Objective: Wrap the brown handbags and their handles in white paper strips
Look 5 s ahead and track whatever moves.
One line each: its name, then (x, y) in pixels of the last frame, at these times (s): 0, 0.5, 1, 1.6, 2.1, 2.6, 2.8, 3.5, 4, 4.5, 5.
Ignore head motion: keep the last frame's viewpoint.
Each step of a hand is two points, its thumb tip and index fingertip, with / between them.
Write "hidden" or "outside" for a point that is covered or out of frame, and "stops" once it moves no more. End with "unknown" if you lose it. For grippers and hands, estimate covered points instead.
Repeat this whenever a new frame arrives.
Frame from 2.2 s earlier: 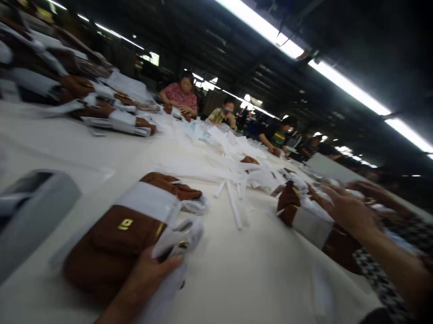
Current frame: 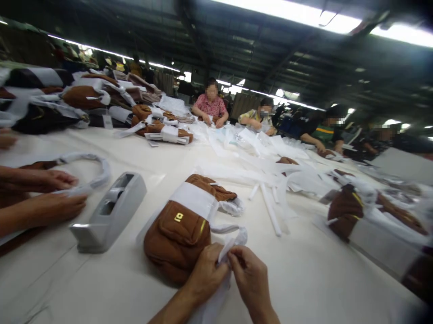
brown handbag with gold clasp: (186, 223) (192, 210) (182, 216) (182, 222) (182, 223) (184, 221) (185, 218) (185, 218) (184, 221) stops
white paper strip: (222, 274) (226, 245) (216, 258) (217, 273) (219, 275) (214, 281) (217, 273) (220, 265) (223, 265) (221, 267) (222, 269)
right hand: (228, 257)/(225, 256) (231, 249)/(227, 252) (245, 257)/(252, 233) (224, 246)/(225, 244) (226, 249)/(224, 245) (247, 271)/(242, 254) (240, 296)/(232, 275) (240, 240)/(236, 232) (230, 232)/(229, 233) (232, 236)/(227, 231) (231, 238)/(229, 233)

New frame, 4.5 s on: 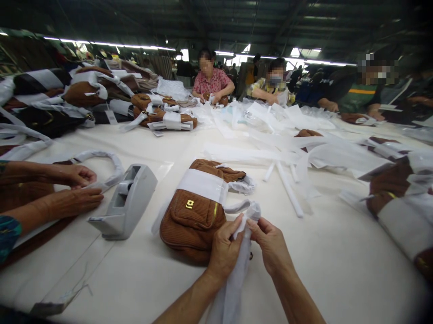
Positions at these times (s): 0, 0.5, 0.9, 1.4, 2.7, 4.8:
left hand: (244, 229)/(244, 214) (246, 228)/(248, 218) (247, 230)/(248, 217) (248, 237)/(252, 220) (246, 236)/(248, 228) unknown
right hand: (249, 220)/(244, 215) (248, 223)/(246, 217) (247, 225)/(246, 218) (251, 228)/(249, 218) (252, 232)/(262, 215) (106, 211)/(103, 211)

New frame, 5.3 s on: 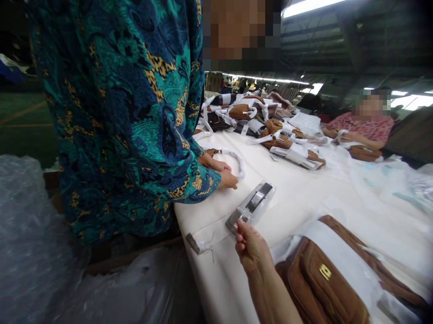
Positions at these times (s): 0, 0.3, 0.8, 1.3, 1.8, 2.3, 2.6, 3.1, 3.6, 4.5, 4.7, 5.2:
brown handbag with gold clasp: hidden hidden (340, 284) (341, 282) (346, 282) (346, 282) (340, 279) (339, 279) (338, 278) (355, 283) (361, 286) (358, 287)
piece of clear tape: (239, 221) (222, 246) outside outside hidden hidden hidden hidden hidden hidden hidden hidden
right hand: (240, 219)/(242, 225) (232, 241)/(233, 249) outside outside outside outside outside outside outside outside outside outside

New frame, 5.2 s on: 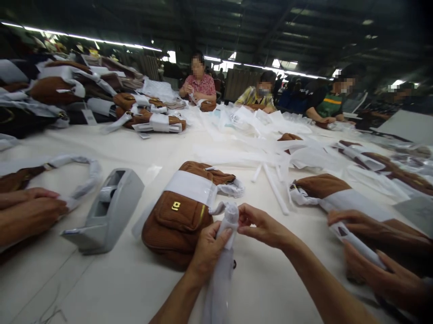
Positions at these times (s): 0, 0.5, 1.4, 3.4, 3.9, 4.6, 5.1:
white paper strip: (224, 252) (228, 251) (224, 250) hidden hidden (213, 249) (219, 248)
piece of clear tape: hidden hidden hidden hidden (47, 265) (219, 231) (222, 228)
left hand: (234, 229)/(234, 232) (234, 229)/(234, 233) (230, 227)/(226, 212) unknown
right hand: (240, 230)/(238, 222) (244, 227)/(236, 219) (230, 228)/(227, 226) (89, 223)/(92, 221) (42, 261)/(61, 262) (219, 234)/(230, 242) (222, 228)/(234, 234)

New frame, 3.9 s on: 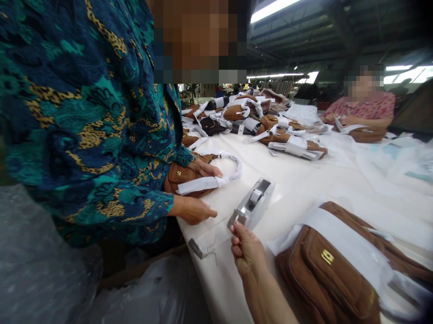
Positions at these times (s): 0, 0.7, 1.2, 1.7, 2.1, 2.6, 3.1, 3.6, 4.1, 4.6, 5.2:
brown handbag with gold clasp: hidden (341, 266) (341, 265) (341, 263) (348, 264) (355, 265) (362, 271) (368, 276) (369, 277) (376, 281) (422, 320)
piece of clear tape: (235, 222) outside outside hidden hidden hidden hidden hidden hidden hidden hidden
right hand: (236, 219)/(238, 225) outside outside outside outside outside outside outside outside outside outside

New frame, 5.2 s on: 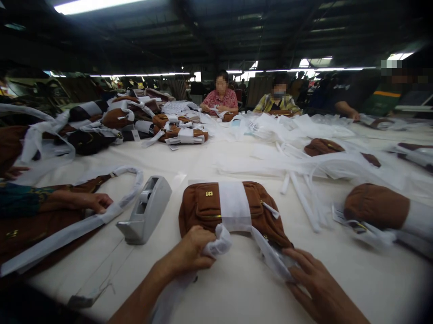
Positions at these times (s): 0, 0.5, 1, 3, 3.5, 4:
brown handbag with gold clasp: (231, 214) (258, 217) (260, 233) (238, 285) (233, 284) (236, 273)
white paper strip: (200, 261) (180, 217) (180, 217) hidden hidden hidden
left hand: (210, 259)/(211, 256) (225, 254)/(223, 254) (200, 227)/(208, 233) (180, 200)/(193, 215) (188, 192)/(195, 220) (175, 198)/(191, 229)
right hand: (288, 281)/(285, 280) (292, 271)/(280, 249) (258, 281)/(261, 283) unknown

